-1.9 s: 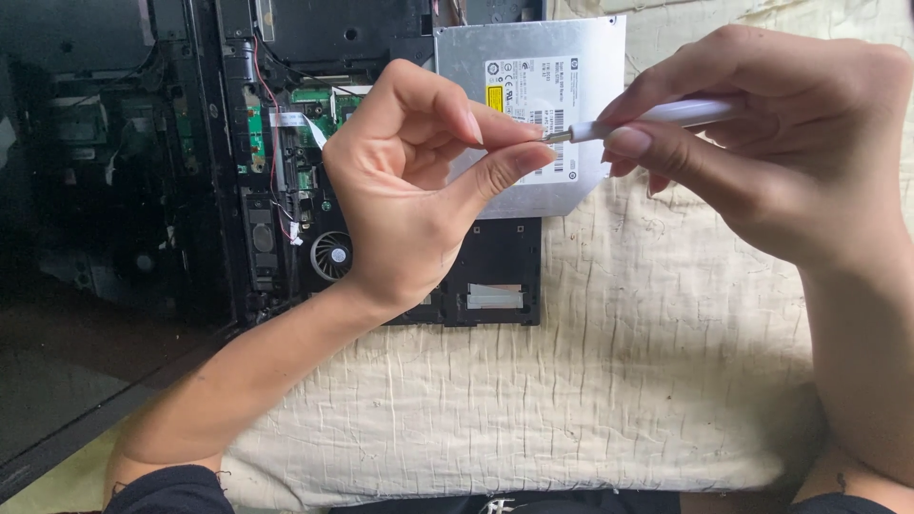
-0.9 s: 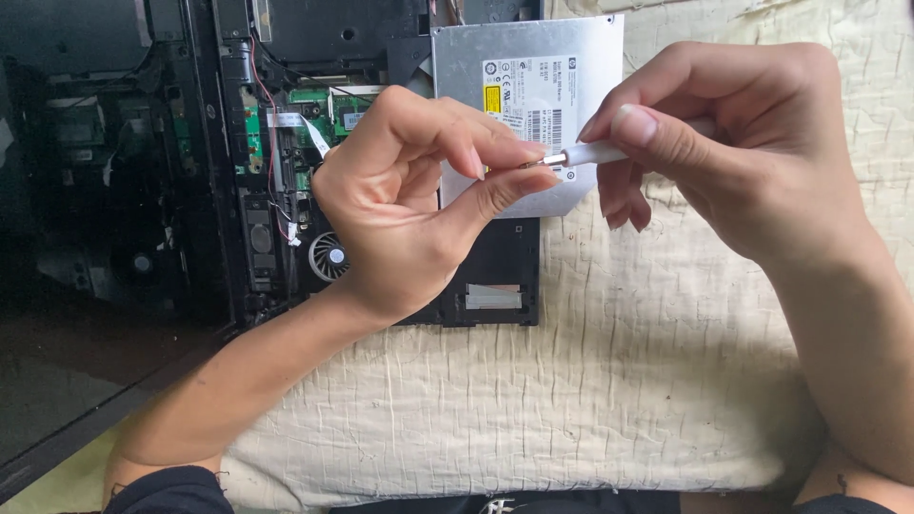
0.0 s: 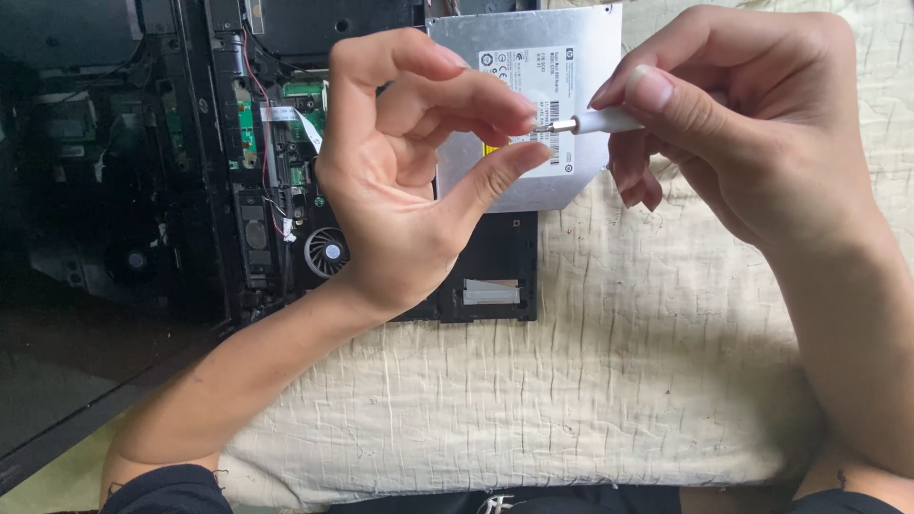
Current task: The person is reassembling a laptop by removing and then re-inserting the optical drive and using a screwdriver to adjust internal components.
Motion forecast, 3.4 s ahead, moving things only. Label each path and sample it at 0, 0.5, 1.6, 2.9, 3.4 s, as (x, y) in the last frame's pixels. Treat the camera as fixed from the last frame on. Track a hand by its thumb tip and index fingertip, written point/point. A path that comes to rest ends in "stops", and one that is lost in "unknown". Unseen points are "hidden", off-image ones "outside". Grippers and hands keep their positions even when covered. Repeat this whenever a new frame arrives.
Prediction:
white precision screwdriver: (636, 117) (610, 119) (579, 137) outside outside
tiny metal screw: (500, 149) (482, 145) (490, 145) (427, 6) (433, 6)
left hand: (542, 164)/(441, 69) (427, 99)/outside (454, 136)/(434, 40) (497, 146)/(436, 49) (500, 146)/(439, 48)
right hand: (632, 87)/(621, 101) (568, 136)/(579, 115) (542, 154)/(548, 137) outside outside

